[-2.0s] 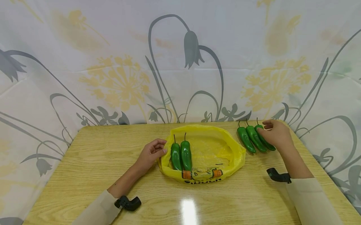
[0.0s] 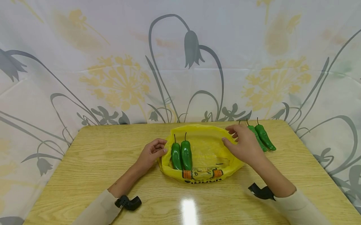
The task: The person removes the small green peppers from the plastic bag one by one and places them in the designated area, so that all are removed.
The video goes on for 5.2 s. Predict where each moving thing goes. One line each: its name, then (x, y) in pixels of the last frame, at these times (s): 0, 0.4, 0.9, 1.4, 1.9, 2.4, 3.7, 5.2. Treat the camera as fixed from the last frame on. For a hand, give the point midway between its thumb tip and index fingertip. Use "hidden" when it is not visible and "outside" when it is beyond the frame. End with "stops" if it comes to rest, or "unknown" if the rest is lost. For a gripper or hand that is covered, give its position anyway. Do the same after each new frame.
small green pepper: (186, 154) (186, 154) (186, 154) (186, 154) (186, 154) (187, 154) (192, 151) (210, 145)
right hand: (225, 134) (218, 137) (206, 143) (198, 147) (190, 149) (186, 148) (191, 151) (209, 144)

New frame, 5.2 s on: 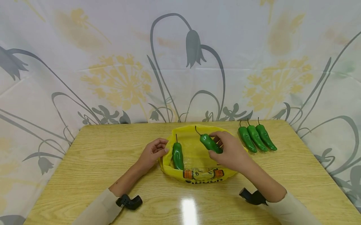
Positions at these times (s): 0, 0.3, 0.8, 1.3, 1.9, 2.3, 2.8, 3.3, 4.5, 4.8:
small green pepper: (211, 144) (221, 137) (237, 130) (252, 127) (267, 128) (274, 131) (276, 133) (277, 136) stops
right hand: (210, 144) (219, 137) (235, 129) (252, 126) (265, 125) (272, 126) (275, 127) (276, 130) stops

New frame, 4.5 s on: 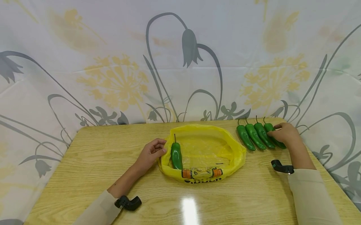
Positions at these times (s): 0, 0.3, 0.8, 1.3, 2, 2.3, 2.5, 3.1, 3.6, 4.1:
right hand: (273, 129) (273, 129) (272, 123) (264, 119) (247, 120) (239, 122) (234, 124) (216, 134) (201, 142) (191, 150)

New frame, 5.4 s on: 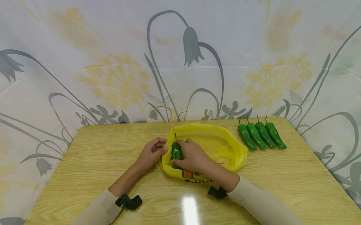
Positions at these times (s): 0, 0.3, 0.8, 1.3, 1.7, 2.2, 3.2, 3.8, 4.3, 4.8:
small green pepper: (177, 154) (179, 153) (182, 152) (185, 152) (188, 151) (192, 151) (210, 146) (227, 140) (244, 133) (257, 128)
right hand: (176, 151) (178, 151) (181, 150) (186, 150) (189, 150) (191, 148) (208, 144) (225, 137) (241, 130) (255, 124)

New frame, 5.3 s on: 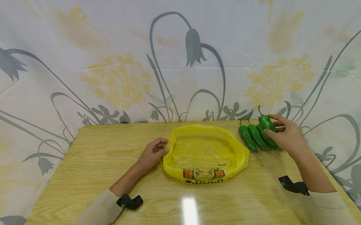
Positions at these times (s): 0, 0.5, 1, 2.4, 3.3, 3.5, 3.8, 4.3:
small green pepper: (269, 127) (278, 126) (286, 129) (284, 134) (284, 134) (284, 134) (282, 132) (282, 132)
right hand: (266, 121) (276, 120) (286, 123) (286, 129) (285, 129) (286, 129) (287, 126) (273, 122)

